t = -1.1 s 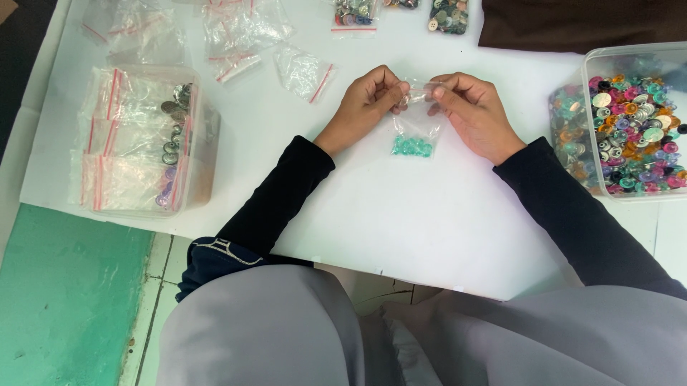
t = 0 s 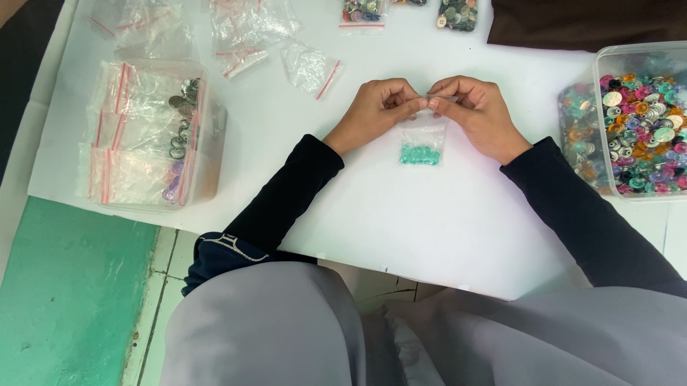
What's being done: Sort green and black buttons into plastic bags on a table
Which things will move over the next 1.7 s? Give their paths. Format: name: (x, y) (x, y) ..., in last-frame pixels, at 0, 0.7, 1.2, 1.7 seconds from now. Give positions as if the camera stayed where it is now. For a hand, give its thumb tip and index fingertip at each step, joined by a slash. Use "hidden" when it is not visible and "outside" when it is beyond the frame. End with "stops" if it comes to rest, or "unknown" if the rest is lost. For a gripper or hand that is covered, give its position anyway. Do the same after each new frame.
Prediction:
small clear zip bag of green buttons: (422, 134) (420, 132) (421, 123) (420, 105)
left hand: (426, 104)/(422, 108) (423, 101)/(420, 104) (418, 88)/(419, 97) (406, 74)/(404, 90)
right hand: (429, 103)/(431, 103) (431, 98)/(436, 103) (437, 91)/(441, 100) (437, 98)/(435, 90)

